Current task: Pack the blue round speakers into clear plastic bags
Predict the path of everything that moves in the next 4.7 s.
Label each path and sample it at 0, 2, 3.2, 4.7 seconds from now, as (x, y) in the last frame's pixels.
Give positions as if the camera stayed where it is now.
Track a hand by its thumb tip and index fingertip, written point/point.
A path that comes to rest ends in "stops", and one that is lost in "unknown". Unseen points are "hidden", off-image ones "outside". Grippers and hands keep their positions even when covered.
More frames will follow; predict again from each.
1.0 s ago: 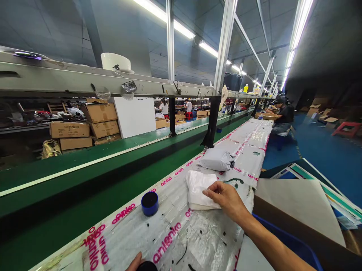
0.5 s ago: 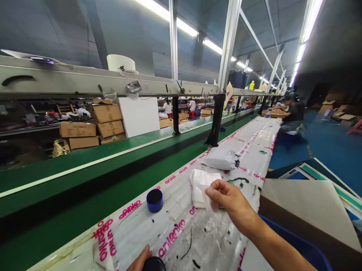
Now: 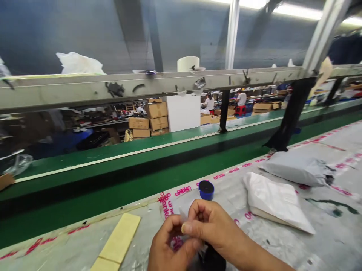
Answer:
blue round speaker with black top: (214, 260) (214, 260) (194, 244) (177, 236)
clear plastic bag: (187, 224) (190, 217) (186, 197) (172, 206)
left hand: (195, 230)/(188, 230) (182, 240)/(193, 227) (197, 253)/(185, 225) (188, 244)/(162, 203)
right hand: (183, 226)/(195, 225) (210, 211)/(202, 216) (201, 197)/(190, 184) (197, 226)/(172, 215)

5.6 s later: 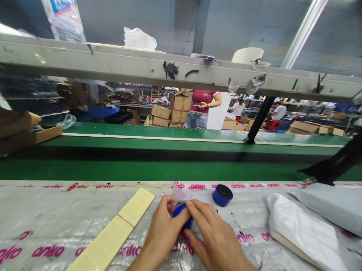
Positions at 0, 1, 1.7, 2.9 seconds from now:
blue round speaker with black top: (182, 215) (193, 211) (195, 212) (205, 202)
clear plastic bag: (181, 200) (189, 213) (189, 213) (185, 206)
left hand: (187, 203)/(180, 203) (190, 215)/(186, 201) (192, 223)/(189, 196) (193, 216)/(168, 181)
right hand: (195, 226)/(186, 204) (204, 204)/(195, 200) (197, 218)/(194, 200) (214, 198)/(200, 196)

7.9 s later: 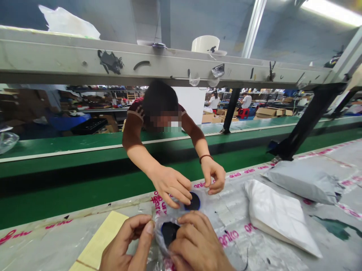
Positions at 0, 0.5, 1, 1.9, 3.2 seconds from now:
blue round speaker with black top: (192, 202) (192, 202) (192, 202) (192, 202) (187, 232)
clear plastic bag: (166, 236) (169, 236) (171, 236) (175, 240) hidden
right hand: (177, 246)/(174, 248) (194, 235)/(193, 239) (190, 245)/(184, 252) (200, 211)/(200, 207) (190, 232)/(191, 243)

